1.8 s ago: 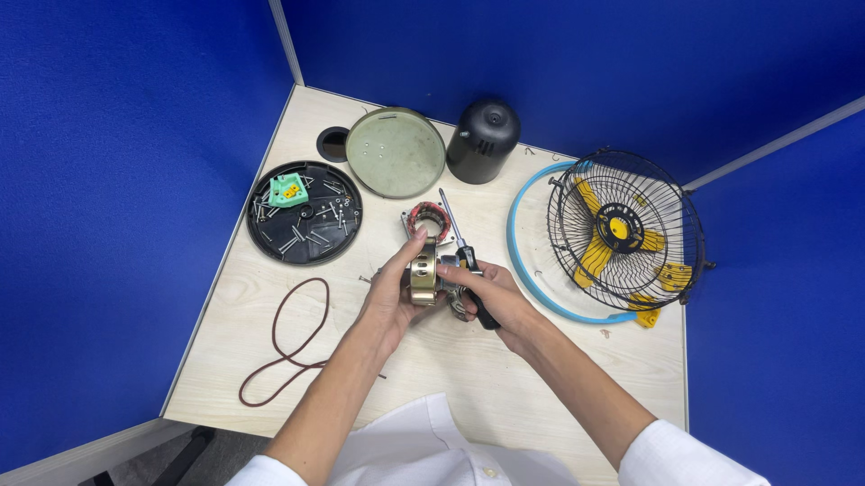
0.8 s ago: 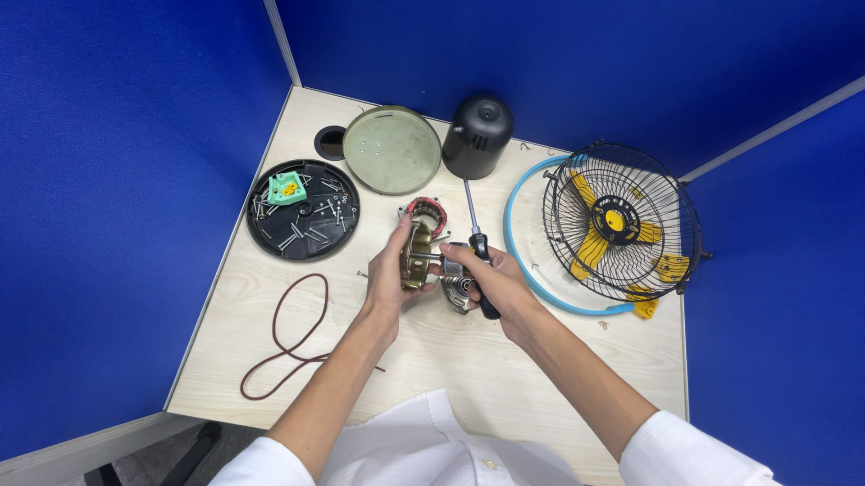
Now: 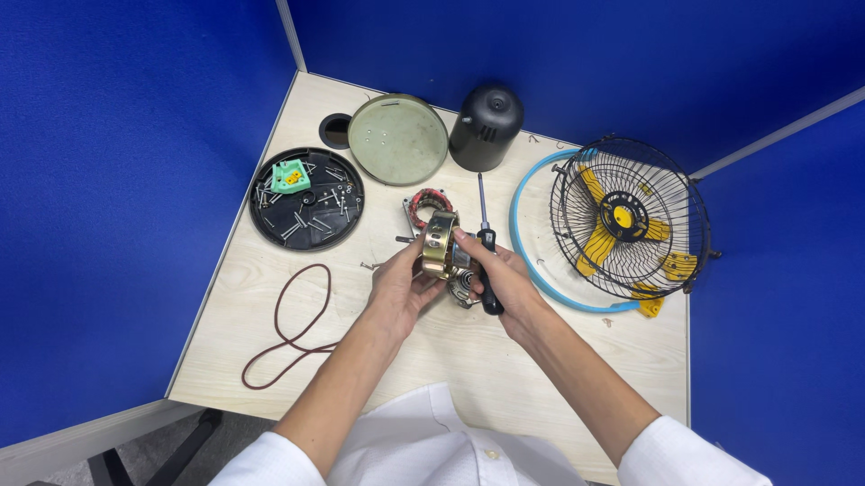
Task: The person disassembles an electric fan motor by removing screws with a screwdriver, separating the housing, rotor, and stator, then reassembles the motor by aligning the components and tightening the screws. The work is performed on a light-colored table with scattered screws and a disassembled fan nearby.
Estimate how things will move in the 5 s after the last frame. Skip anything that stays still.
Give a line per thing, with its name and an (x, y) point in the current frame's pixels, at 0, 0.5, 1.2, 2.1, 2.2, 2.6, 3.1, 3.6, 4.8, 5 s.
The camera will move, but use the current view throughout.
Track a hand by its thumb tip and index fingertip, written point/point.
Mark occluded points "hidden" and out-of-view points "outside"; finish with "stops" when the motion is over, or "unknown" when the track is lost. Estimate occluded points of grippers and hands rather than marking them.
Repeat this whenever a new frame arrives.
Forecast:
black-handled screwdriver: (487, 240) (483, 246) (473, 234) (475, 217) (468, 213) (463, 220) (531, 213) (515, 219) (511, 197) (507, 195)
gold motor end housing: (438, 246) (446, 238) (431, 247) (416, 239) (413, 237) (417, 232) (392, 234) (387, 232) (392, 217) (389, 216)
metal rotor with shaft: (459, 251) (463, 251) (445, 254) (445, 245) (439, 243) (446, 245) (495, 223) (482, 229) (483, 209) (481, 208)
left hand: (424, 234)/(432, 245) (424, 227)/(439, 231) (414, 227)/(441, 243) (404, 205)/(410, 221) (393, 206)/(406, 220) (399, 206)/(412, 226) (401, 224)/(399, 232) (389, 238)/(382, 235) (382, 240)/(352, 230) (385, 250)/(353, 231)
right hand: (458, 234)/(463, 259) (472, 225)/(454, 259) (440, 248)/(450, 259) (436, 262)/(449, 240) (431, 263)/(444, 240) (441, 268)/(456, 247) (493, 221)/(504, 232) (474, 237)/(481, 228) (479, 216)/(493, 206) (478, 214)/(491, 203)

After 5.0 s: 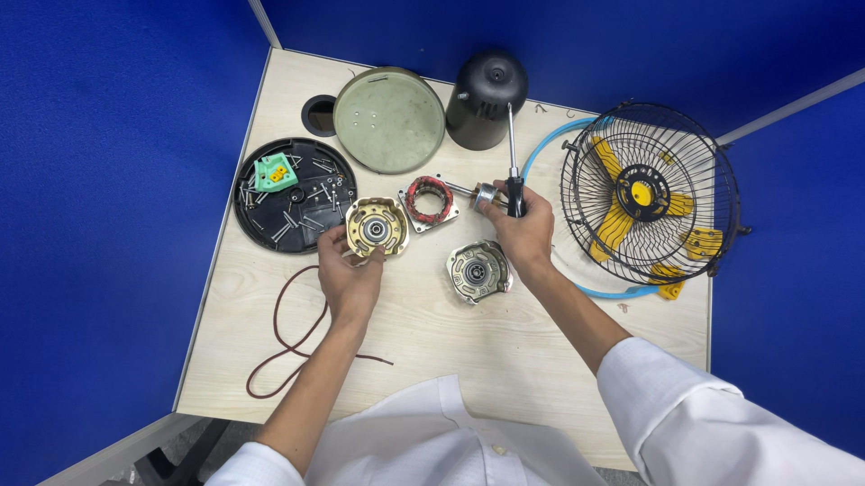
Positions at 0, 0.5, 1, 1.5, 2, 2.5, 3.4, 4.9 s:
black-handled screwdriver: (514, 180) (535, 246) (513, 256) (521, 257) (528, 257) (537, 250) (537, 258) (517, 181)
gold motor end housing: (377, 228) (379, 247) stops
silver motor end housing: (477, 271) (477, 271) (477, 271) (478, 276) (475, 253) (475, 242) (478, 261) (472, 263)
left hand: (384, 248)/(348, 229) (382, 282)/(347, 245) (379, 279)/(373, 272) (387, 270)/(379, 267) (464, 259)/(454, 245) (450, 249)/(464, 248) (443, 229)/(425, 165) (438, 230)/(422, 181)
right hand: (482, 203)/(496, 189) (515, 266)/(523, 261) (499, 282)/(518, 278) (500, 285)/(509, 291) (491, 272)/(505, 274) (502, 261)/(508, 264) (500, 270)/(509, 269) (491, 214)/(515, 190)

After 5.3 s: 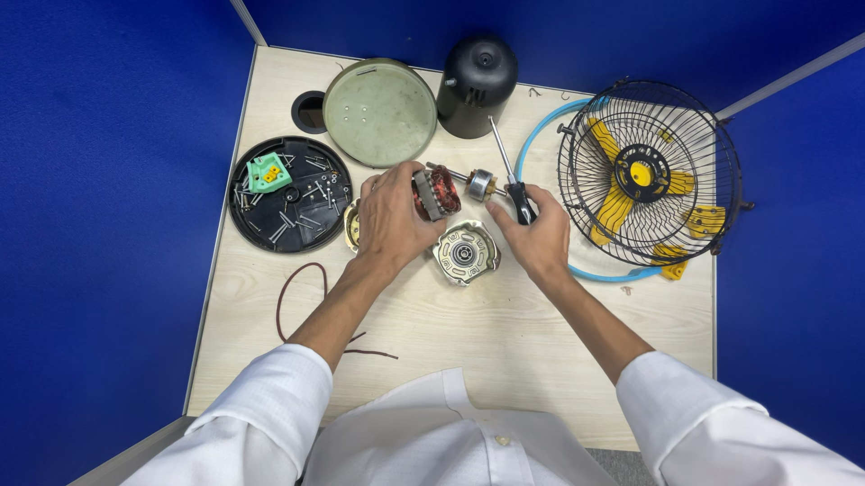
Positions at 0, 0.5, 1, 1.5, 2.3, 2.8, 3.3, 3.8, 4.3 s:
black-handled screwdriver: (514, 184) (503, 232) (520, 229) (499, 191) (460, 181) (442, 188) (397, 224) (411, 215) (464, 190)
gold motor end housing: (353, 225) (353, 225) (353, 225) (376, 226) (395, 227) (409, 232) (399, 242) (393, 240) (399, 250)
silver motor end housing: (465, 252) (462, 256) (478, 259) (465, 278) stops
metal rotor with shaft: (480, 185) (501, 165) stops
stator with red windings: (435, 193) (439, 201) (441, 200) (446, 197) (441, 201) (440, 203) (419, 217) (415, 220) (424, 226)
left hand: (446, 218)/(420, 169) (449, 236)/(424, 161) (462, 239)/(424, 159) (406, 244)/(340, 195) (376, 222)/(368, 212) (386, 218)/(383, 221) (389, 226)/(395, 223) (411, 253)/(392, 204) (443, 269)/(390, 209)
right hand: (489, 205)/(512, 192) (484, 256)/(497, 253) (502, 251)/(513, 251) (473, 215)/(494, 212) (435, 216)/(449, 205) (427, 233)/(449, 214) (408, 253)/(423, 228) (415, 234)/(424, 220) (443, 213)/(462, 216)

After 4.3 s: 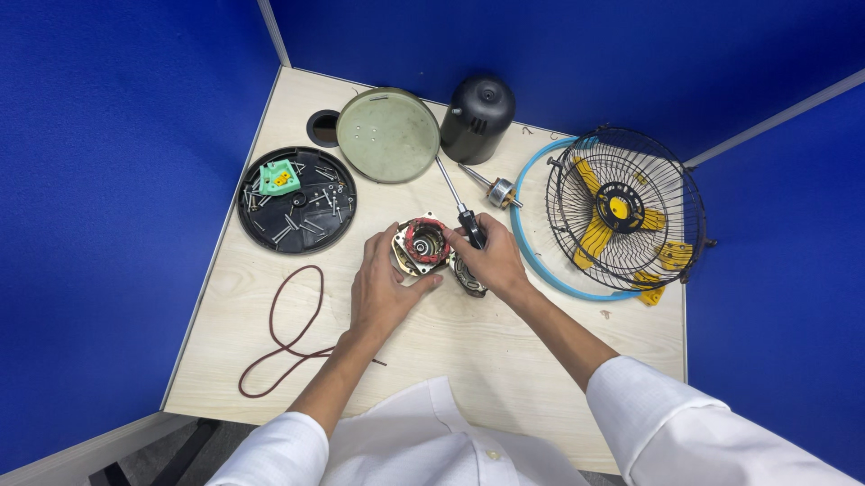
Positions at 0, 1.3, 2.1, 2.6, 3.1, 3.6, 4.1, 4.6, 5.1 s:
black-handled screwdriver: (464, 212) (453, 218) (452, 224) (452, 223) (453, 228) stops
left hand: (441, 284)/(394, 225) (424, 279)/(400, 218) (418, 272)/(396, 216) (422, 270)/(396, 218) (420, 271)/(393, 218) (424, 279)/(398, 226) (426, 276)/(402, 218) (434, 272)/(415, 217) (436, 268)/(417, 212)
right hand: (444, 232)/(460, 236) (450, 258)/(449, 239) (448, 257)/(449, 247) (445, 264)/(449, 244) (440, 260)/(447, 249) (452, 267)/(452, 250) (452, 266)/(450, 251) (457, 251)/(452, 240) (448, 237)/(449, 248)

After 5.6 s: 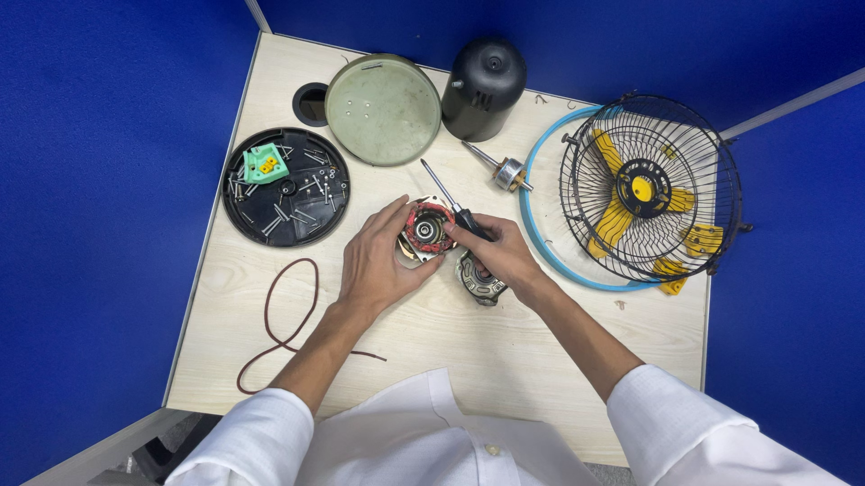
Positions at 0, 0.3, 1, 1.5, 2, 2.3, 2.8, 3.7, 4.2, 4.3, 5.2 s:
black-handled screwdriver: (459, 212) (462, 213) (465, 212) (465, 214) (463, 199) (466, 189) (464, 186) (451, 176) (462, 161) (461, 154) (476, 174)
gold motor end housing: (408, 244) (409, 247) (406, 246) (407, 248) (405, 216) (404, 218) (398, 237) (412, 244) (412, 247) (417, 244) (414, 259)
stator with red windings: (428, 228) (429, 228) (428, 228) (430, 229) (429, 228) (433, 224) (434, 235) (424, 230) (426, 213) (430, 218) (446, 238)
left hand: (439, 261)/(412, 202) (439, 258)/(408, 202) (437, 267)/(416, 203) (436, 269)/(415, 200) (447, 252)/(403, 195) (465, 249)/(392, 182) (390, 189)/(444, 200) (370, 179)/(445, 185) (377, 171)/(451, 178) (380, 170)/(454, 177) (388, 176)/(479, 198)
right hand: (445, 229)/(452, 243) (447, 226)/(452, 241) (444, 234)/(457, 244) (445, 239)/(460, 245) (448, 227)/(454, 217) (452, 220)/(460, 215) (455, 227)/(459, 215) (441, 218)/(452, 191) (448, 205)/(453, 189) (449, 204)/(457, 180) (462, 224)/(467, 208)

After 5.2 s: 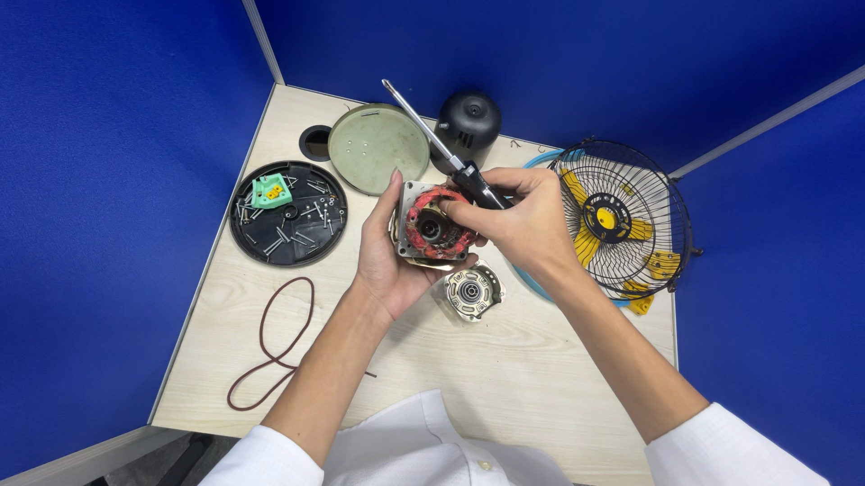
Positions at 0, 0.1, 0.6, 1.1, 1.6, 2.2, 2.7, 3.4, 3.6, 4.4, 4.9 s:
black-handled screwdriver: (459, 167) (466, 167) (469, 170) (470, 171) (487, 173) (466, 183) (470, 175) (474, 166) (465, 160) (525, 172) (474, 182)
gold motor end housing: (409, 243) (412, 242) (421, 248) (418, 248) (429, 223) (414, 244) (412, 220) (410, 222) (409, 220) (398, 211) (399, 189)
stator with red windings: (437, 223) (441, 221) (445, 222) (450, 224) (434, 218) (442, 228) (446, 226) (447, 219) (441, 214) (396, 202) (395, 177)
left hand: (389, 171)/(462, 192) (395, 172)/(465, 191) (382, 181)/(460, 194) (410, 184)/(461, 196) (378, 158)/(451, 179) (398, 181)/(457, 198) (398, 164)/(462, 179) (398, 161)/(460, 171) (392, 163)/(458, 178) (360, 164)/(427, 155) (355, 147)/(423, 136)
right hand: (450, 207)/(453, 197) (453, 206)/(456, 195) (456, 205)/(459, 191) (457, 210)/(465, 197) (469, 190)/(462, 199) (450, 216)/(452, 201) (450, 211)/(451, 187) (456, 204)/(453, 183) (450, 200)/(456, 171) (492, 194)/(491, 191) (435, 201)/(440, 207)

